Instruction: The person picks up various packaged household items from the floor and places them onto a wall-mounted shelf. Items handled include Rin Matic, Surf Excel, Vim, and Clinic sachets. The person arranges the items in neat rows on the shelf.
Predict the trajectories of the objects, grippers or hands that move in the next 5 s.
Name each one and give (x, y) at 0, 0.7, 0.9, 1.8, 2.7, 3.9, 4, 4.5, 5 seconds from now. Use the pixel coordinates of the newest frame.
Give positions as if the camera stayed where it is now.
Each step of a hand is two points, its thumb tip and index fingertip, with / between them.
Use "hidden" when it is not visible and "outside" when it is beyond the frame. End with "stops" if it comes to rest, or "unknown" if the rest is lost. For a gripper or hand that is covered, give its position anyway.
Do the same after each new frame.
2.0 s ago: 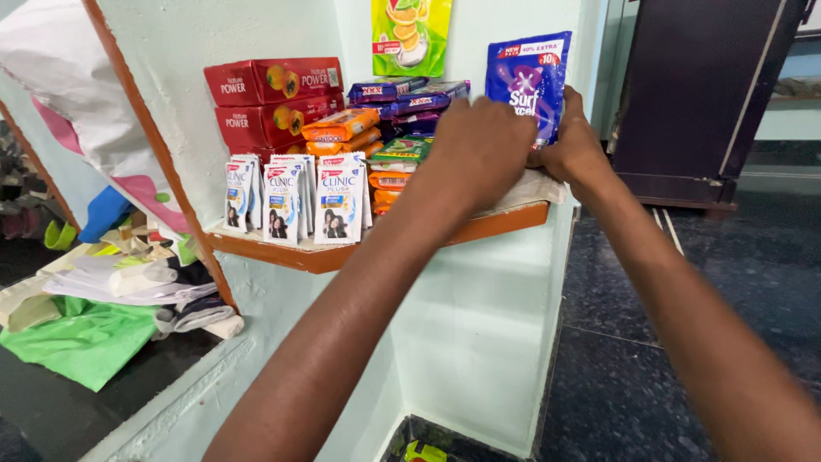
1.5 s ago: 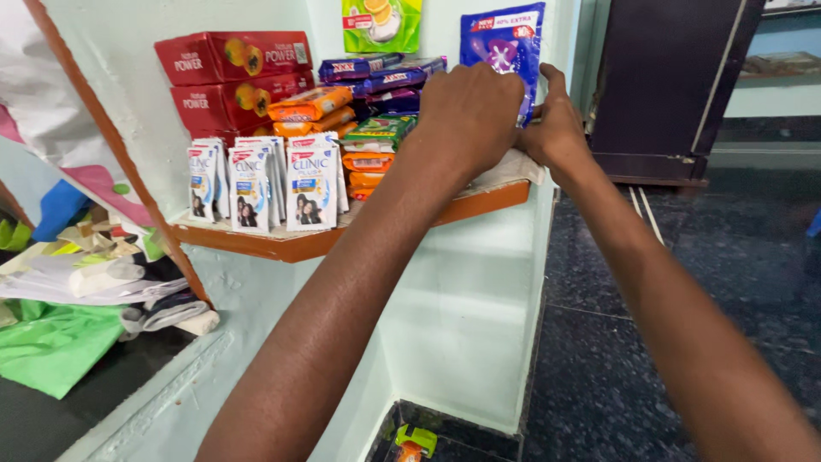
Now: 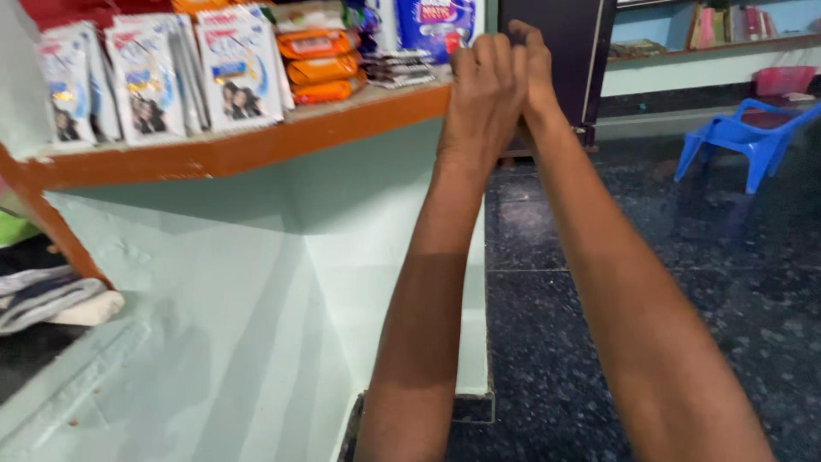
left hand: (496, 71)/(492, 61) (494, 110)/(502, 52) (526, 143)/(536, 88) outside outside outside outside outside/(723, 448) outside/(733, 445)
right hand: (525, 29)/(512, 20) (606, 172)/(611, 153) (676, 202)/(675, 178) outside outside outside outside outside outside

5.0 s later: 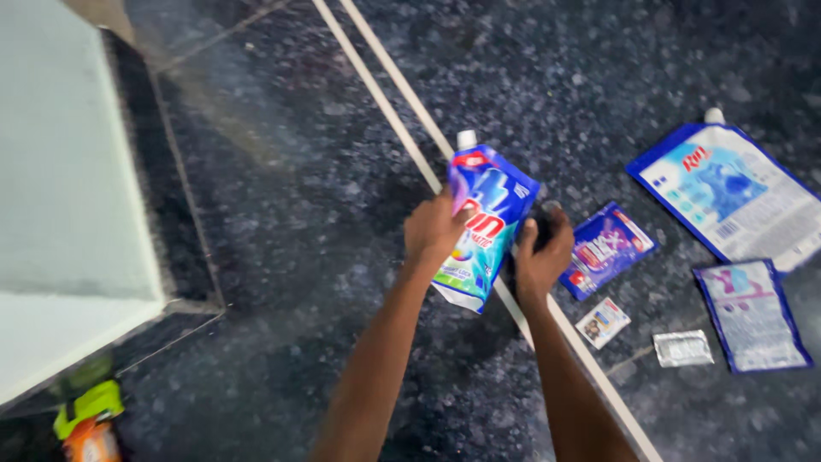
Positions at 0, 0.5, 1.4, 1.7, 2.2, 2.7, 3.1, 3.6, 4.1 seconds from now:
left hand: (472, 211)/(452, 195) (333, 145)/(313, 128) unknown
right hand: (531, 221)/(555, 211) (497, 223)/(519, 215) unknown

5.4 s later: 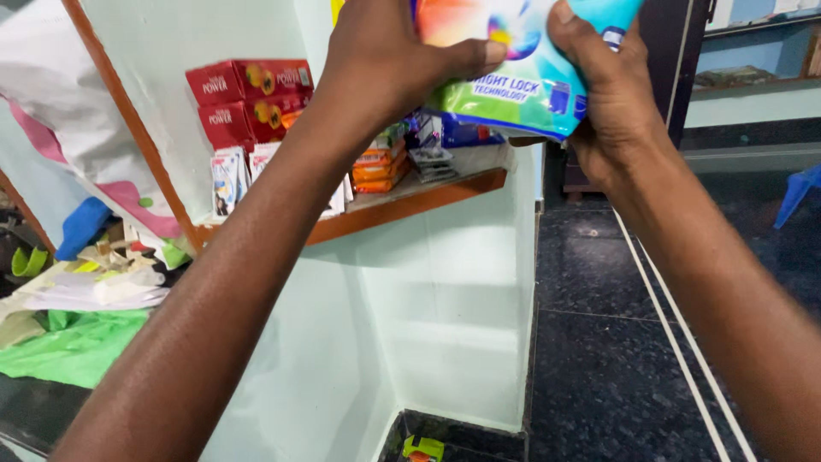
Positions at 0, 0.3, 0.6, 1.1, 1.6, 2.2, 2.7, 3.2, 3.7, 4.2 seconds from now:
blue Rin Matic spouted pouch: (520, 26) (471, 16) (442, 12) (368, 5) outside outside (360, 14) (354, 14) (348, 14) (344, 4)
yellow-green Vim pouch: hidden hidden hidden hidden (399, 78) (411, 49) (416, 36) (407, 39) (395, 30) (395, 30)
left hand: (504, 55)/outside (444, 51)/outside (409, 23)/outside outside outside outside outside unknown
right hand: (558, 24)/(557, 7) (502, 15)/outside (474, 1)/(489, 9) outside outside (408, 52)/(418, 44) (431, 34)/(443, 22) (433, 45)/(448, 22) (399, 3)/(411, 5) (382, 16)/outside

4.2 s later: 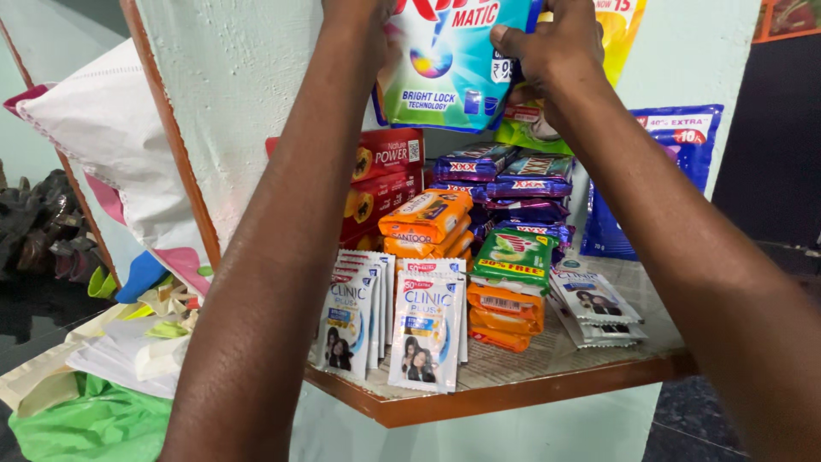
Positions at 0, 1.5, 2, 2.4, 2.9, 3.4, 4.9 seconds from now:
blue Rin Matic spouted pouch: (443, 23) (466, 28) (461, 33) (458, 32) (457, 30) (456, 21) (292, 70)
left hand: (417, 18)/(399, 3) (418, 33)/(416, 22) (412, 30)/(415, 16) (416, 36)/(414, 18) (425, 45)/outside (428, 44)/outside unknown
right hand: (497, 38)/(521, 12) (507, 38)/(527, 25) (501, 44)/(523, 31) (497, 47)/(526, 30) (500, 44)/(528, 31) (508, 28)/(535, 14) outside/(515, 10)

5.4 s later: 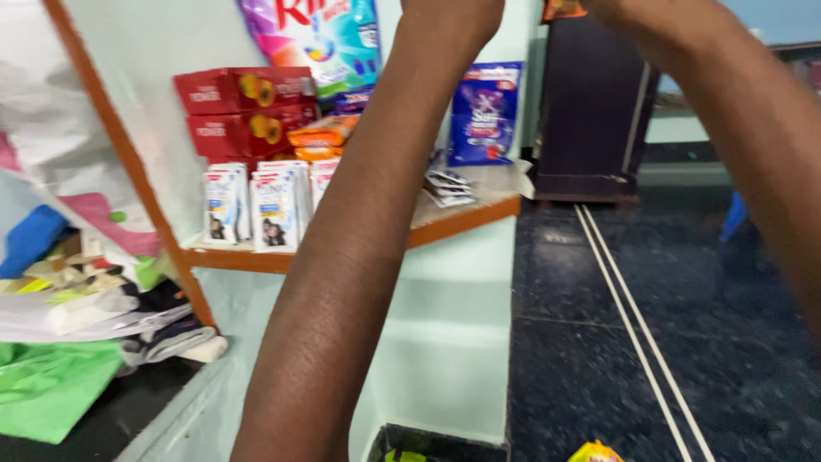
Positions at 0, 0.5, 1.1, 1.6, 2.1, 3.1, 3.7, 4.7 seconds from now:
yellow-green Vim pouch: (595, 453) (595, 453) (595, 453) (623, 446) (616, 446) (644, 436) (719, 373) (739, 225)
right hand: (536, 20)/(553, 6) (709, 109)/(736, 76) (671, 357)/(687, 338) outside (647, 448)/(643, 459) (661, 443)/(670, 437) (738, 384)/(750, 378) (785, 260)/(777, 242)

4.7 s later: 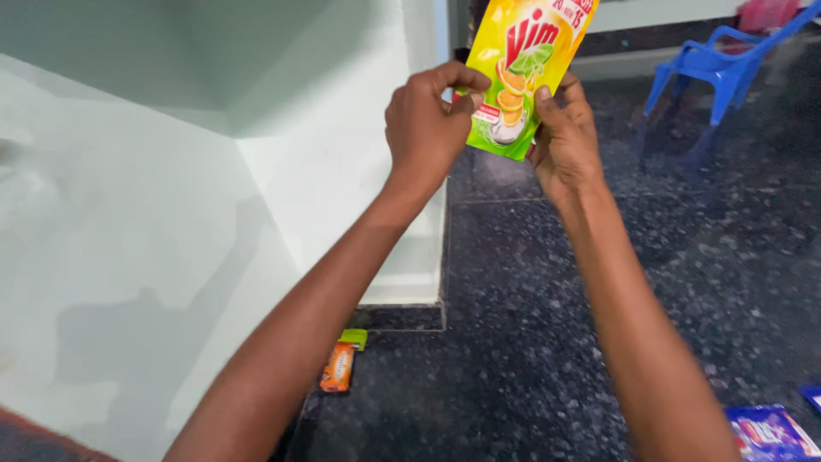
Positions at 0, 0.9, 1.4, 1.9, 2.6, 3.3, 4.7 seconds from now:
yellow-green Vim pouch: (523, 64) outside outside outside outside outside outside
left hand: (470, 98)/(478, 84) outside unknown
right hand: (540, 86)/(541, 73) outside outside outside outside outside outside

